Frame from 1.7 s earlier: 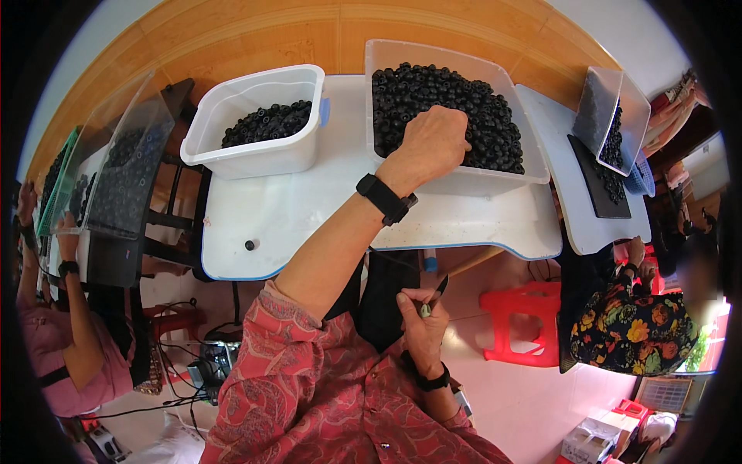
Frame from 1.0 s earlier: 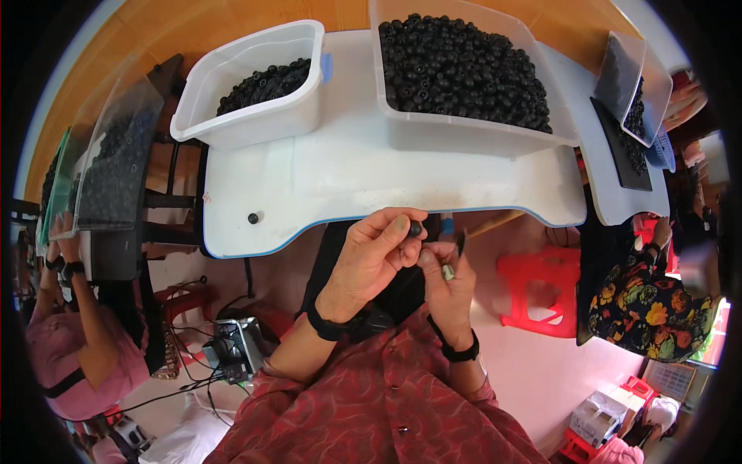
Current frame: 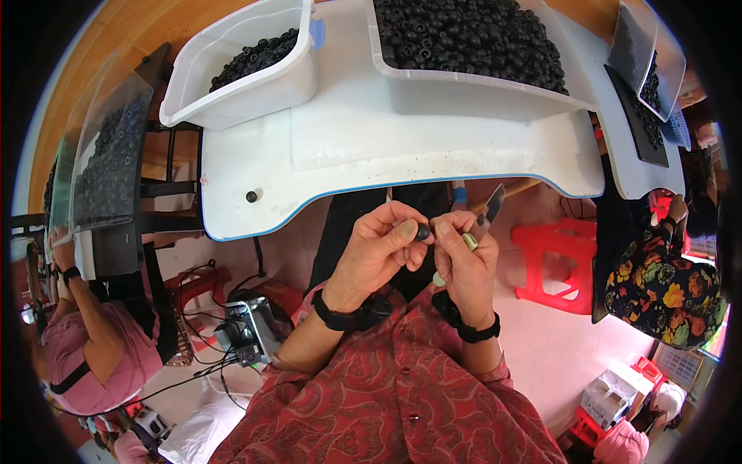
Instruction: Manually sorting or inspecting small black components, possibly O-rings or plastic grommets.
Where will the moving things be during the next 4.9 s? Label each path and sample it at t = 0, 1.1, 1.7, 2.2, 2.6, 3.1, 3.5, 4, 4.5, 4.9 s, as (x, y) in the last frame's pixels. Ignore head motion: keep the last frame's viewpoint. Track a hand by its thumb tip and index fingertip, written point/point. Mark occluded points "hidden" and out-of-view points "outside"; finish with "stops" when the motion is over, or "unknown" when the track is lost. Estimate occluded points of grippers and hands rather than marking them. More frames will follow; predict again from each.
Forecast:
small knife with pale green handle: (473, 238) (432, 251) (441, 224) (427, 251) (426, 253) (458, 246) (456, 249) (457, 248) (470, 262) (469, 262)
small black grommet: (423, 232) (425, 233) (426, 254) (419, 232) (417, 234) (416, 227) (414, 223) (417, 229) (423, 242) (424, 249)
left hand: (409, 223)/(420, 220) (407, 230)/(419, 220) (411, 239)/(416, 226) (402, 230)/(408, 225) (402, 233)/(406, 231) (402, 220)/(410, 220) (404, 219)/(409, 221) (407, 226)/(412, 226) (411, 235)/(421, 233) (410, 240)/(426, 235)
right hand: (442, 226)/(437, 229) (425, 242)/(428, 216) (439, 229)/(442, 211) (418, 243)/(423, 219) (418, 243)/(423, 219) (423, 236)/(424, 221) (419, 232)/(427, 229) (422, 236)/(432, 238) (434, 247)/(436, 246) (444, 246)/(435, 252)

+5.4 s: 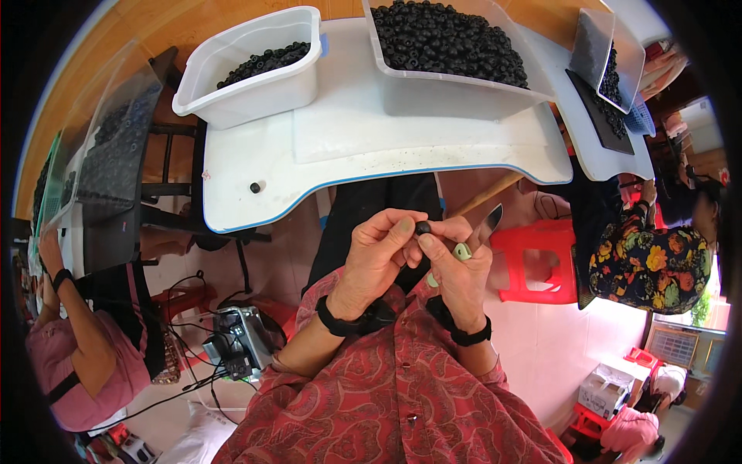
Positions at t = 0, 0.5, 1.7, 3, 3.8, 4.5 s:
small knife with pale green handle: (466, 247) (467, 249) (461, 237) (423, 248) (452, 241) (449, 245)
left hand: (407, 221)/(421, 214) (405, 228)/(416, 215) (406, 235)/(411, 224) (404, 231)/(409, 218) (400, 222)/(401, 217) (398, 221)/(399, 216)
right hand: (427, 240)/(431, 229) (429, 239)/(430, 229) (432, 229)/(426, 234) (423, 241)/(416, 217) (416, 236)/(417, 215) (416, 230)/(421, 225)

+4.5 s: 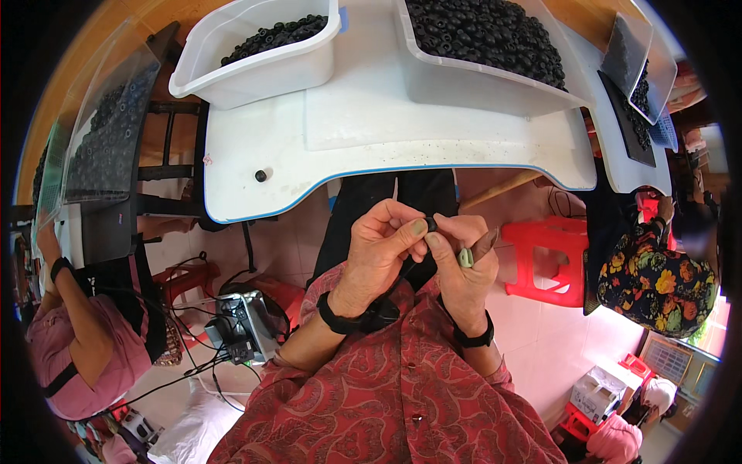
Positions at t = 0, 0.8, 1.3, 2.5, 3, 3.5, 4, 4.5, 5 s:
small knife with pale green handle: (470, 254) (465, 252) (440, 245) (441, 250) (440, 253) (451, 227) (468, 250) (454, 254) (474, 244)
small black grommet: (430, 224) (424, 222) (428, 227) (431, 231) (431, 234) (434, 244) (422, 221) (421, 223) (428, 233)
left hand: (417, 223)/(418, 217) (412, 221)/(415, 214) (411, 226)/(419, 216) (413, 230)/(418, 222) (413, 232)/(418, 225) (420, 240)/(422, 234) (412, 221)/(413, 219) (410, 222)/(410, 218) (415, 232)/(422, 220)
right hand: (435, 234)/(442, 230) (431, 236)/(440, 232) (436, 233)/(433, 212) (438, 239)/(434, 215) (436, 240)/(433, 216) (442, 228)/(443, 214) (429, 235)/(434, 223) (424, 235)/(435, 233) (440, 232)/(439, 232)

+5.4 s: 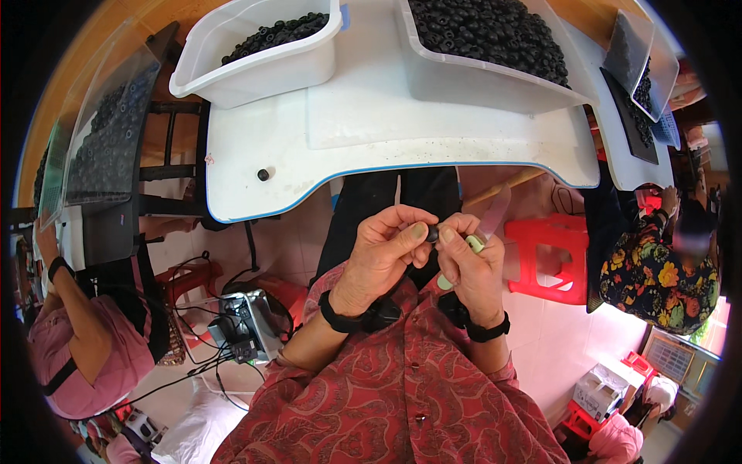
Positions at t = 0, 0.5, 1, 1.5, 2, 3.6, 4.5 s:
small knife with pale green handle: (478, 240) (477, 243) (475, 240) (480, 238) (475, 244) (461, 223) (463, 228)
small black grommet: (432, 233) (431, 228) (431, 226) (435, 220) (430, 228) (418, 212) (424, 215)
left hand: (418, 227)/(430, 218) (419, 222)/(432, 216) (421, 224)/(429, 220) (419, 218)/(429, 206) (419, 225)/(425, 220) (407, 212)/(414, 205) (411, 215)/(417, 206)
right hand: (449, 229)/(442, 234) (438, 239)/(442, 229) (437, 233)/(440, 232) (447, 224)/(449, 215) (437, 235)/(440, 228) (428, 217)/(427, 216) (435, 216)/(429, 215)

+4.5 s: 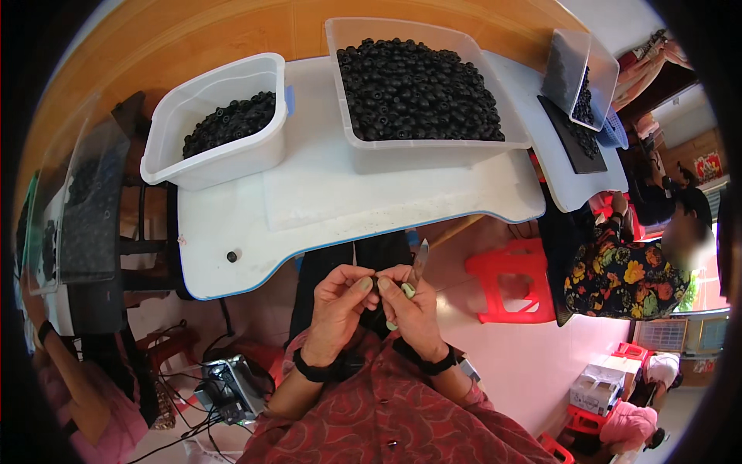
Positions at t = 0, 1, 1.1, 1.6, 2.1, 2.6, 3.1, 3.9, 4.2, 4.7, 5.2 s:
small knife with pale green handle: (410, 287) (414, 282) (413, 283) (407, 297) (396, 298) (392, 298) (386, 302) (384, 301) (391, 299) (381, 296) (408, 294)
right hand: (384, 280)/(379, 279) (389, 276)/(385, 282) (389, 274)/(388, 281) (378, 293)/(390, 293) (371, 297)/(378, 299) (367, 299)/(384, 304) (364, 300)/(383, 305) (365, 300)/(386, 302) (367, 297)/(387, 303) (362, 295)/(380, 300) (375, 290)/(381, 279)

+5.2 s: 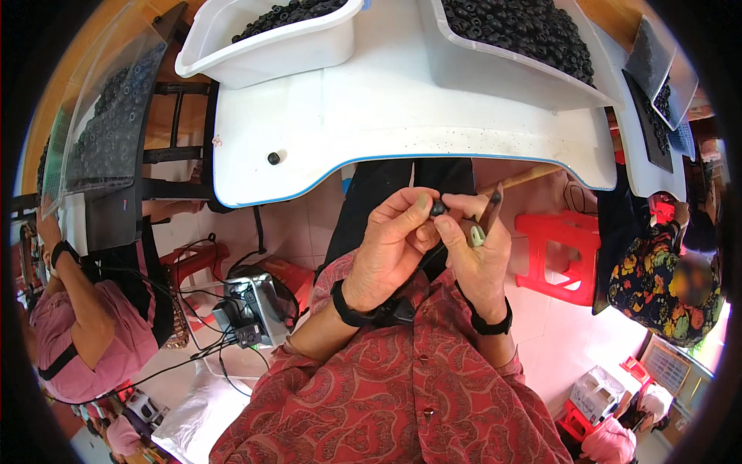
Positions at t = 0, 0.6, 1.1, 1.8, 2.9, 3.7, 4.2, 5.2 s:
small knife with pale green handle: (480, 231) (489, 225) (491, 224) (490, 227) (493, 222) (490, 224) (488, 225) (480, 228)
left hand: (418, 198)/(431, 194) (431, 207)/(439, 208) (435, 210)/(441, 209) (431, 210)/(438, 206) outside (532, 62)/(518, 50) (526, 39)/(519, 38) (459, 195)/(471, 171)
right hand: (443, 218)/(451, 207) (465, 211)/(454, 221) (462, 212)/(459, 223) (455, 217)/(458, 222) (475, 206)/(464, 212) (470, 208)/(462, 214) (470, 209)/(463, 218) (469, 215)/(462, 213)

